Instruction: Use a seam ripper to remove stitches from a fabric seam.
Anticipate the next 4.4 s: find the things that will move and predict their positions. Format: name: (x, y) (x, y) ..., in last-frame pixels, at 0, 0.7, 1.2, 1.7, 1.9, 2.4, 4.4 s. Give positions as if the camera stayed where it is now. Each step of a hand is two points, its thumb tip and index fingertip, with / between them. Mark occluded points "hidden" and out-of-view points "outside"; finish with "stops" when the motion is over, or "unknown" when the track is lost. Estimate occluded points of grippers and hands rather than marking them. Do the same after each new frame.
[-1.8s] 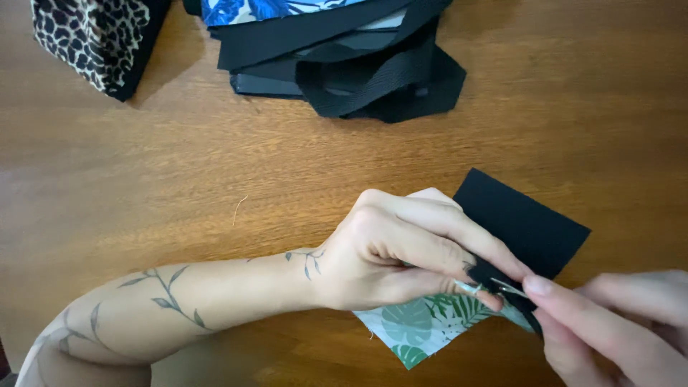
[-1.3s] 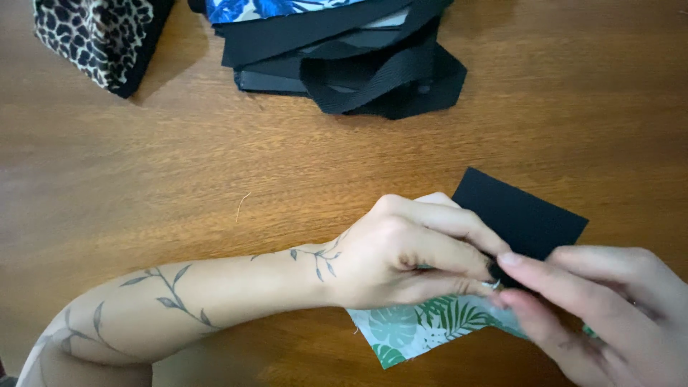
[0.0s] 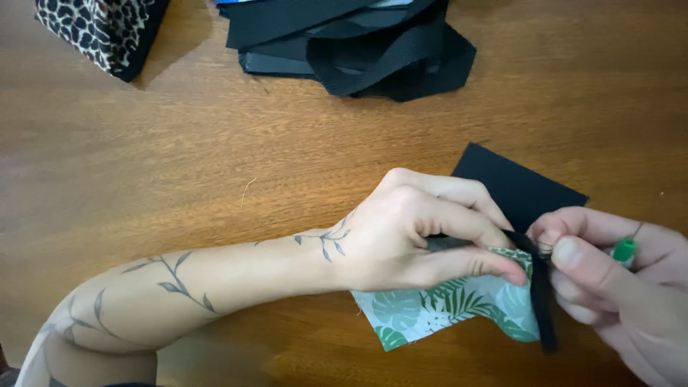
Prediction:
leaf-print and black fabric piece: (478, 277) (479, 286) (596, 290) outside outside (519, 357) outside
green seam ripper: (623, 250) (592, 262) outside outside outside outside (590, 377)
left hand: (508, 281)/(511, 264) (511, 293)/(512, 283) (545, 321)/(540, 307) unknown
right hand: (561, 245)/(537, 243) (533, 264)/(523, 152) (571, 304)/(570, 228) (622, 357)/(584, 319) (604, 365)/(562, 346) (606, 373)/(606, 353) (590, 383)/outside

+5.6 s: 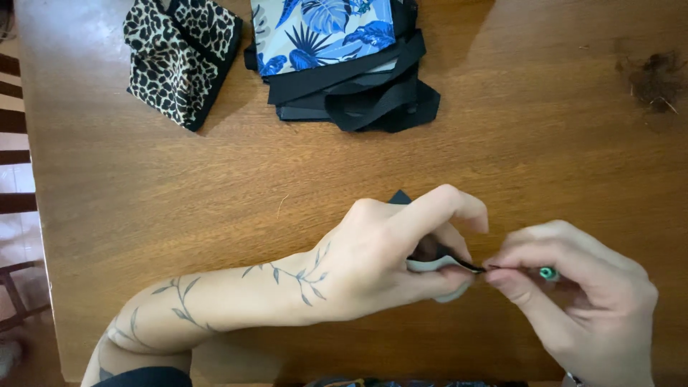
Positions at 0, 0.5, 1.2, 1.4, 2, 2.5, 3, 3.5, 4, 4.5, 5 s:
leaf-print and black fabric piece: (435, 261) (447, 301) (443, 303) (418, 306) (405, 301) (427, 298) (434, 283) (441, 285) (444, 288) (435, 284) (451, 293)
green seam ripper: (548, 274) (588, 271) (563, 271) (600, 266) (524, 274) (594, 261) (532, 288) (512, 273) (559, 280) (519, 284) (569, 254)
small tangle of black thread: hidden (504, 258) (567, 254) (555, 253) (523, 252) (605, 224) (556, 263) (533, 255) (597, 260) (540, 270) (608, 217)
left hand: (463, 278)/(468, 229) (472, 283)/(474, 232) (468, 295)/(458, 253) (441, 294)/(440, 254) (458, 276)/(458, 233) (468, 284)/(450, 230) (472, 255)/(476, 208) (477, 246)/(494, 189) (476, 252)/(494, 207) (479, 241)/(491, 195) (483, 259)/(495, 214)
right hand: (487, 264)/(493, 273) (523, 261)/(526, 251) (503, 258)/(506, 275) (590, 229)/(583, 242) (457, 275)/(469, 262) (541, 233)/(540, 238) (499, 233)/(499, 228) (490, 232)/(498, 230) (527, 228)/(530, 220) (492, 241)/(496, 232) (547, 202)/(547, 199)

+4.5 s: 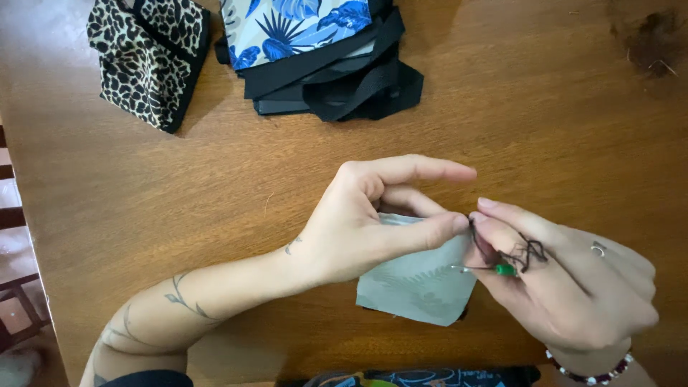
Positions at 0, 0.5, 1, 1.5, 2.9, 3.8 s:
leaf-print and black fabric piece: (417, 275) (434, 283) (420, 273) (429, 279) (426, 256) (422, 261)
green seam ripper: (505, 270) (559, 234) (562, 227) (551, 219) (587, 161) (545, 184)
small tangle of black thread: (527, 254) (598, 192) (554, 176) (523, 180) hidden hidden
left hand: (459, 228)/(473, 178) (465, 246)/(477, 198) (450, 225)/(470, 194) (464, 246)/(474, 203) (447, 207)/(451, 194) (450, 223)/(447, 203)
right hand: (475, 226)/(479, 216) (534, 180)/(533, 177) (517, 233)/(503, 194) (488, 220)/(497, 224) (546, 167)/(525, 144) (493, 186)/(498, 200)

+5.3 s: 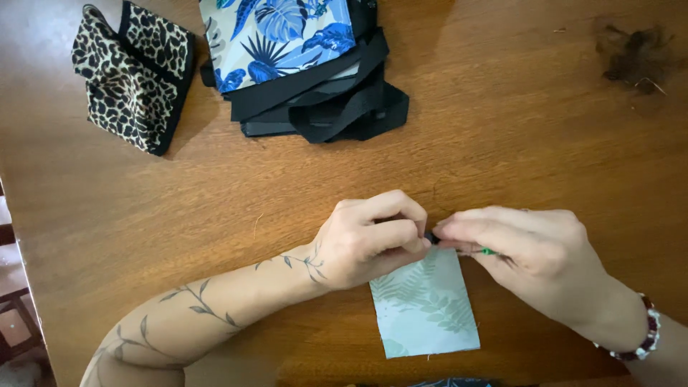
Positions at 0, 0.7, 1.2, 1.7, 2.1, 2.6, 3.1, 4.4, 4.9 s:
leaf-print and black fabric piece: (425, 296) (422, 295) (421, 292) (424, 296) (421, 294) (410, 319) (406, 340) (419, 309) (418, 311)
green seam ripper: (487, 252) (496, 232) (513, 229) (486, 243) (556, 209) (552, 191) hidden (519, 282) (513, 278)
left hand: (428, 238)/(408, 251) (429, 242)/(407, 252) (425, 235)/(405, 245) (427, 237)/(405, 251) (424, 232)/(404, 250) (433, 262)/(420, 270) (429, 303)/(419, 301) (429, 261)/(429, 261) (429, 261)/(430, 261)
right hand: (459, 240)/(446, 233) (457, 225)/(459, 240) (461, 241)/(453, 220) (453, 237)/(455, 238) (514, 217)/(524, 229) (503, 191)/(499, 154) (458, 220)/(425, 239) (467, 256)/(460, 250) (469, 252)/(461, 254)

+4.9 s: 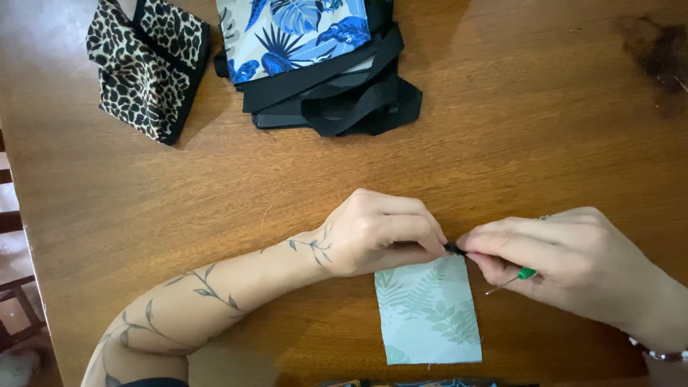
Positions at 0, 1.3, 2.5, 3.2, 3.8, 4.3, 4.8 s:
leaf-print and black fabric piece: (427, 304) (428, 305) (425, 314) (429, 319) (432, 290) (432, 294) (435, 302)
green seam ripper: (525, 274) (524, 270) (514, 215) outside (531, 272) (508, 247) outside
left hand: (440, 254)/(440, 254) (442, 256)/(441, 255) (444, 264)/(438, 264) (452, 263)/(443, 253) (444, 227)/(455, 199) (445, 232)/(460, 196) (450, 238)/(454, 222)
right hand: (480, 247)/(472, 248) (479, 249)/(481, 253) (498, 210)/(502, 203) (663, 76)/outside (478, 240)/(473, 231) (467, 224)/(460, 217) (649, 90)/(642, 108)

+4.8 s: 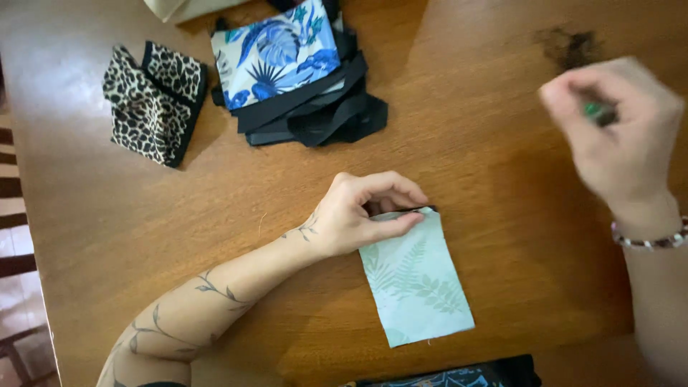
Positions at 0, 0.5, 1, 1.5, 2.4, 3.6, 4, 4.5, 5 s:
leaf-print and black fabric piece: (415, 278) (416, 243) (455, 244) (445, 238) (449, 241) (457, 257) (442, 246) (440, 239) (424, 239)
green seam ripper: (595, 111) (577, 101) (524, 163) (537, 170) (528, 176) (524, 180) (553, 162) (512, 186) (577, 154)
left hand: (420, 220)/(421, 206) (427, 177)/(427, 160) (454, 174)/(445, 158) (447, 174)/(448, 164) (460, 190)/(456, 178) (475, 193)/(451, 184) (469, 200)/(453, 185) (471, 193)/(456, 181) (464, 204)/(434, 192)
right hand: (556, 81)/(555, 96) (535, 80)/(549, 94) (482, 185)/(492, 173) (489, 180)/(506, 183) (497, 184)/(482, 181) (498, 188)/(500, 184) (505, 173)/(503, 176) (485, 194)/(483, 194) (535, 163)/(519, 178)

